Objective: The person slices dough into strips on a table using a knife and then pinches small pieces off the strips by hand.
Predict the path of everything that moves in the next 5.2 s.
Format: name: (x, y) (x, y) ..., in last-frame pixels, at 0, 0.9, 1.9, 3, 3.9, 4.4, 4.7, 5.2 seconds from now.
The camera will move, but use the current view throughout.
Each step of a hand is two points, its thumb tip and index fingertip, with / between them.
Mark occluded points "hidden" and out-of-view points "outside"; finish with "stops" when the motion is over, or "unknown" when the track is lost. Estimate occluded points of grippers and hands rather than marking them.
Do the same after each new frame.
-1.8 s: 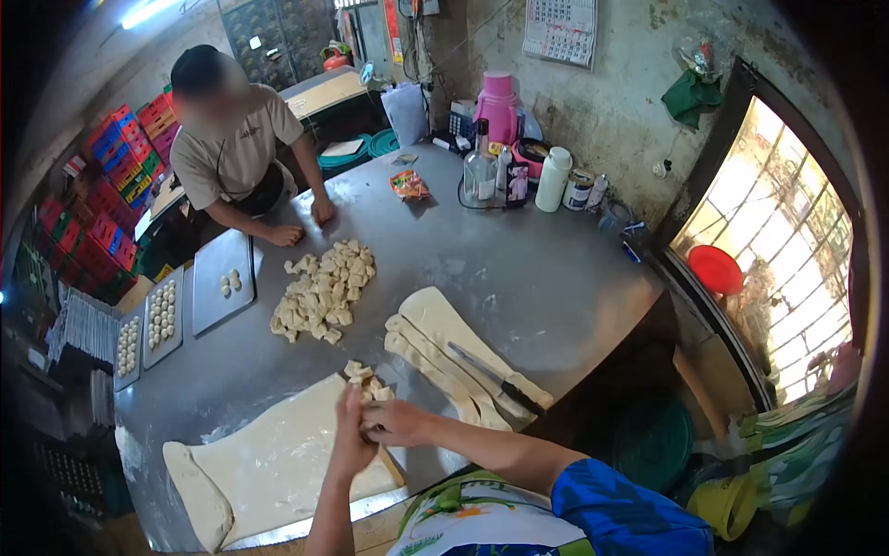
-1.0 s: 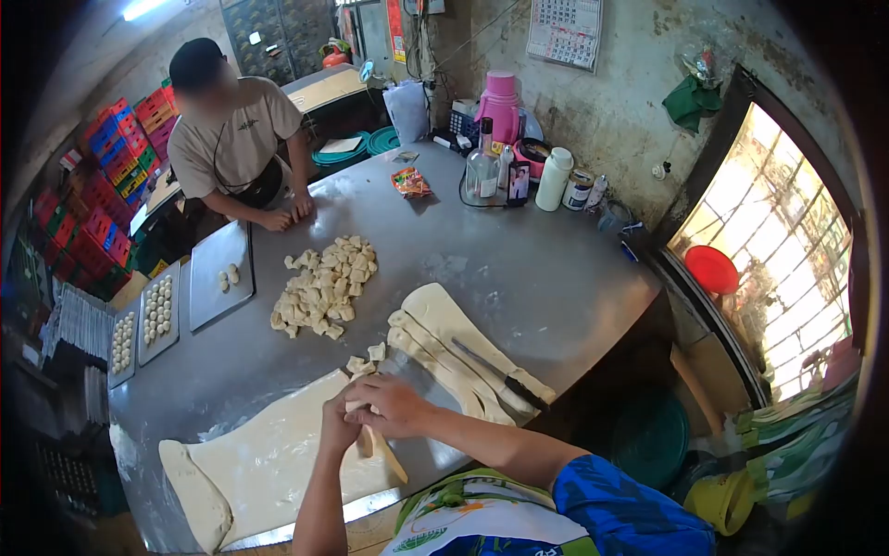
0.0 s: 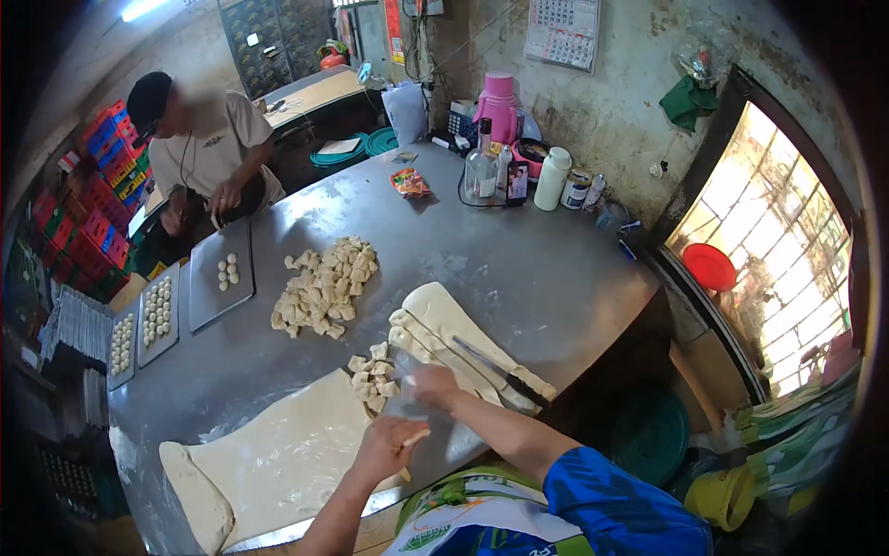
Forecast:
blue lighter: (626, 250) (626, 250) (626, 250) (626, 250) (615, 261) (452, 320) (295, 504) hidden
dough strip: (413, 439) (382, 442) (383, 409) (425, 408) (482, 416) (449, 479) (407, 507) (409, 511)
left hand: (410, 442)/(422, 430) (368, 414)/(372, 393) (385, 427)/(388, 413) (438, 414)/(438, 405) (490, 416)/(487, 414) (457, 479)/(456, 473) (420, 513)/(411, 500) (419, 523)/(401, 501)
right hand: (412, 389)/(421, 385) (375, 423)/(378, 404) (370, 407)/(377, 396) (497, 344)/(498, 339) (616, 263)/(622, 263) (472, 326)/(459, 322) (327, 487)/(309, 488) (296, 508)/(280, 511)

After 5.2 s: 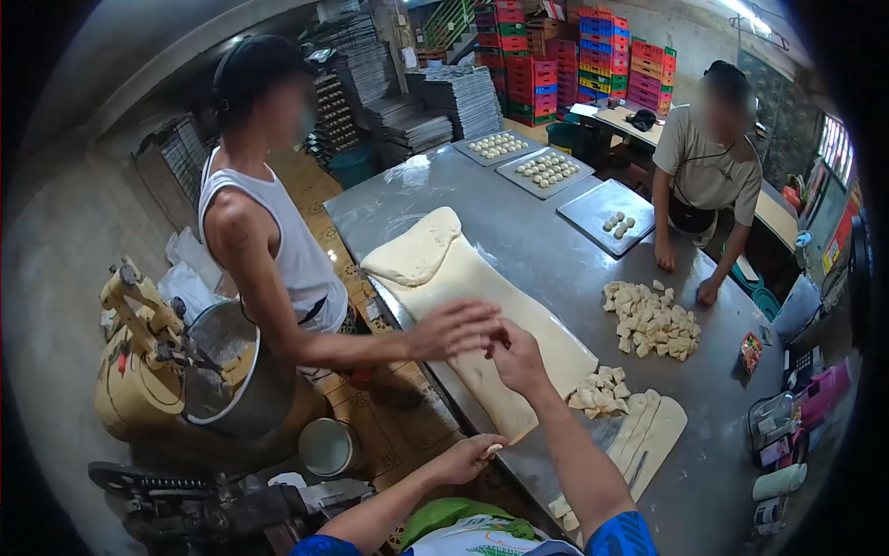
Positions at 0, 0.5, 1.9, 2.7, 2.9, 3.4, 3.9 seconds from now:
dough strip: (493, 449) (518, 419) hidden hidden hidden hidden hidden
dough strip: (621, 438) (621, 438) (621, 438) (621, 455) (614, 462) (665, 484) (596, 436)
bunch of dough pieces: (601, 392) (601, 392) (609, 375) hidden hidden hidden hidden
left hand: (480, 460)/(505, 441) (499, 428)/(512, 377) (600, 385)/(609, 364) (524, 406)/(537, 409) (533, 424)/(545, 419) (589, 506)/(600, 496) (547, 412)/(564, 400)
right hand: (490, 348)/(482, 334) (510, 428)/(512, 405) (607, 392)/(624, 371) (632, 409)/(646, 400) (629, 415)/(637, 409) (725, 465)/(745, 444) (637, 423)/(650, 417)

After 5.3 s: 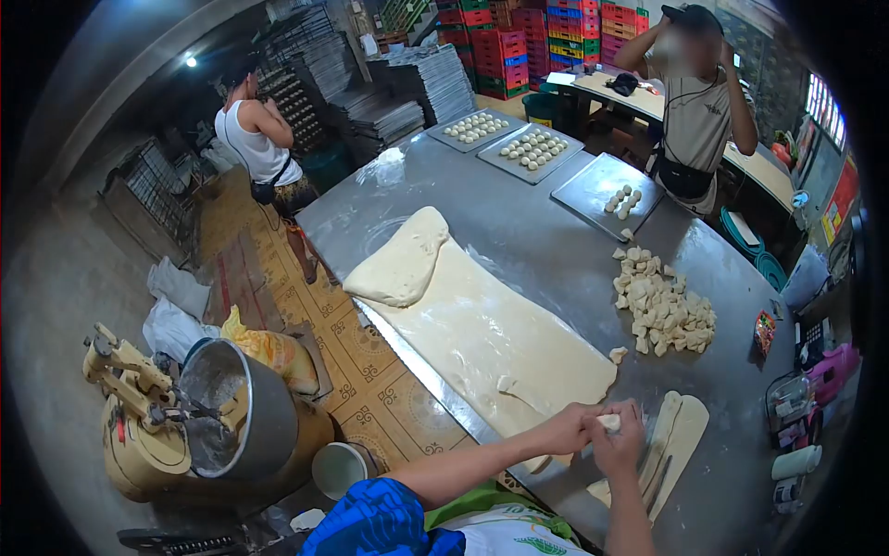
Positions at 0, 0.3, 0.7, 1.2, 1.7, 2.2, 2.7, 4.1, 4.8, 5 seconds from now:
dough strip: (553, 417) (555, 417) (559, 426) (552, 411) (563, 425) (556, 421) (562, 408) (546, 409) (537, 406) (533, 399)
left hand: (594, 438)/(611, 422) (586, 450)/(584, 444) (591, 461)/(597, 447) (597, 418)/(615, 406) (613, 464)/(616, 461) (597, 427)/(610, 419) (591, 444)/(611, 437) (589, 428)/(601, 422) (583, 415)/(604, 392) (578, 416)/(601, 402)
right hand: (591, 424)/(604, 418) (603, 410)/(610, 415) (606, 424)/(613, 419) (601, 409)/(610, 400) (609, 414)/(617, 412) (607, 426)/(615, 409) (606, 427)/(616, 418) (603, 422)/(612, 406) (588, 425)/(596, 410) (585, 412)/(593, 401)

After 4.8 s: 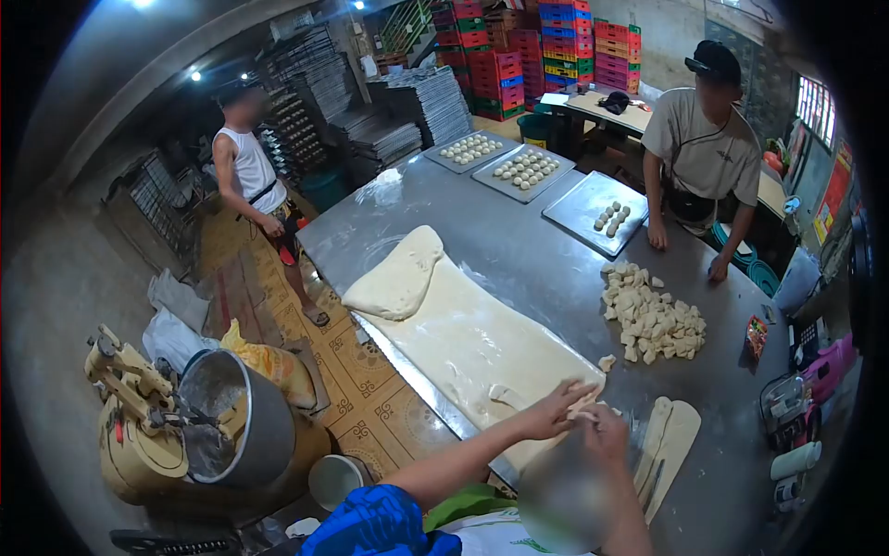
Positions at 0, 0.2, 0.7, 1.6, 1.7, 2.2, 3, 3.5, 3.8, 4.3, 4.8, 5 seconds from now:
dough strip: (525, 409) (523, 404) (561, 413) (576, 441) (568, 444) (584, 446) (595, 430) (597, 422) (591, 442) (607, 419) (611, 439) (603, 416)
left hand: (571, 418)/(590, 396) (567, 421)/(589, 407) (564, 417)/(590, 395) (593, 433)/(610, 419) (581, 439)/(594, 429) (605, 438)/(623, 418) (582, 441)/(599, 432) (593, 426)/(613, 411) (579, 443)/(591, 436) (607, 409)/(630, 385) (596, 442)/(614, 433) (606, 414)/(623, 403)
right hand: (576, 428)/(584, 413) (572, 415)/(580, 404) (579, 421)/(595, 402) (587, 434)/(598, 422) (597, 427)/(609, 419) (589, 441)/(599, 438) (604, 422)/(611, 425) (593, 428)/(604, 412) (600, 420)/(611, 421) (598, 427)/(618, 399) (609, 427)/(621, 419) (590, 426)/(603, 414)

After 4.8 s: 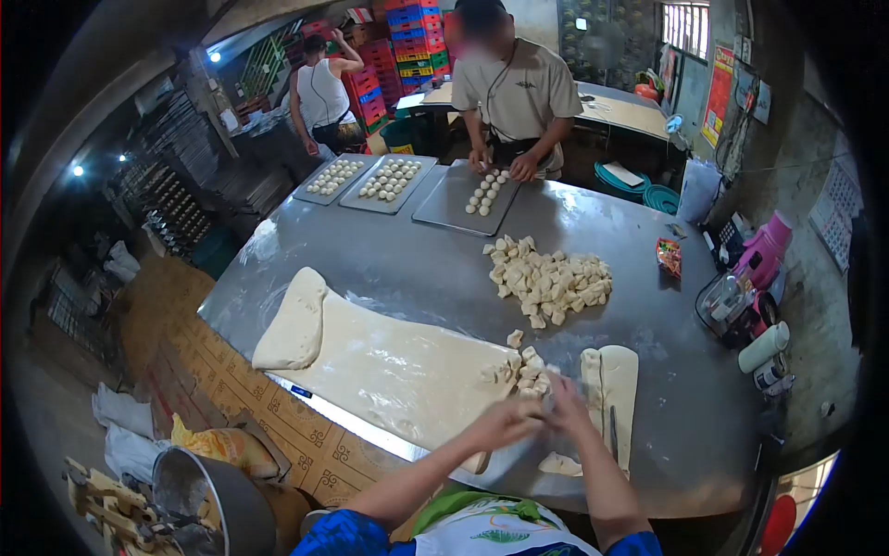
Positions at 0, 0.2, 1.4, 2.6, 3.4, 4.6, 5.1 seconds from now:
dough strip: (535, 414) (517, 396) (498, 391) hidden hidden hidden hidden
dough strip: (593, 396) (593, 396) (593, 396) (593, 396) (562, 446) (476, 417) (452, 411)
bunch of dough pieces: (524, 371) (524, 371) (524, 371) (533, 276) hidden hidden hidden
left hand: (521, 422)/(536, 407) (519, 393)/(532, 377) (489, 401)/(503, 376) (536, 288)/(527, 275) (534, 461)/(539, 451) (543, 433)/(550, 411) (515, 445)/(527, 437)
right hand: (536, 400)/(544, 388) (507, 409)/(516, 394) (501, 405)/(509, 394) (541, 310)/(559, 283) (574, 408)/(585, 408) (547, 431)/(553, 412) (534, 426)/(542, 419)

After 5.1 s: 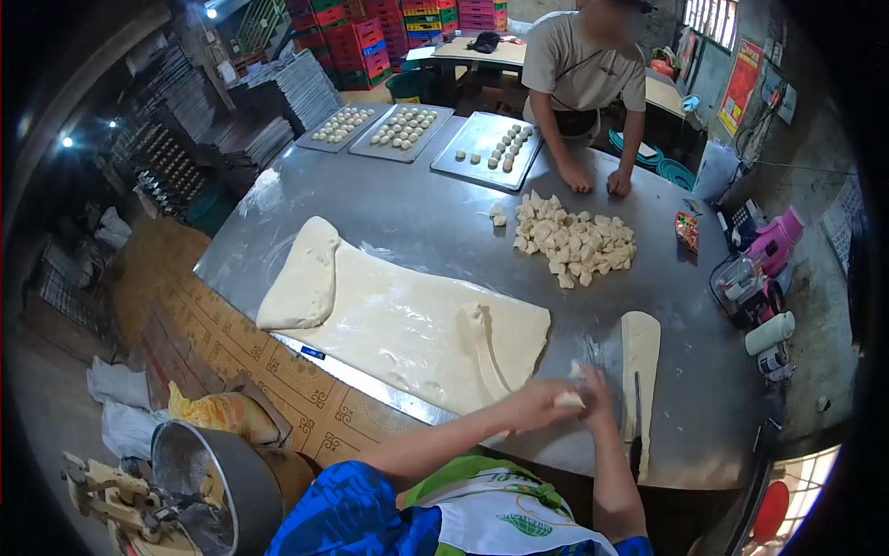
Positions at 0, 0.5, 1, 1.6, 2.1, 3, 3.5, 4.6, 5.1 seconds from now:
blue lighter: (313, 353) (313, 353) (313, 353) (300, 350) (397, 304) (771, 418) hidden hidden hidden
dough strip: (490, 373) (493, 373) (483, 359) (486, 358) (490, 353) (563, 368) (516, 362) (501, 373) (491, 363)
left hand: (560, 410)/(571, 401) (557, 414)/(566, 405) (500, 444)/(507, 438) (433, 443)/(438, 437) (455, 421)/(458, 415) (602, 397)/(624, 369) (566, 372)/(583, 361) (575, 400)/(591, 388) (558, 385)/(565, 382)
right hand: (568, 389)/(576, 382) (572, 380)/(577, 373) (485, 381)/(483, 373) (313, 356)/(315, 353) (403, 320)/(407, 320) (721, 401)/(721, 401) (583, 365)/(590, 351) (578, 378)/(587, 372) (573, 370)/(581, 365)

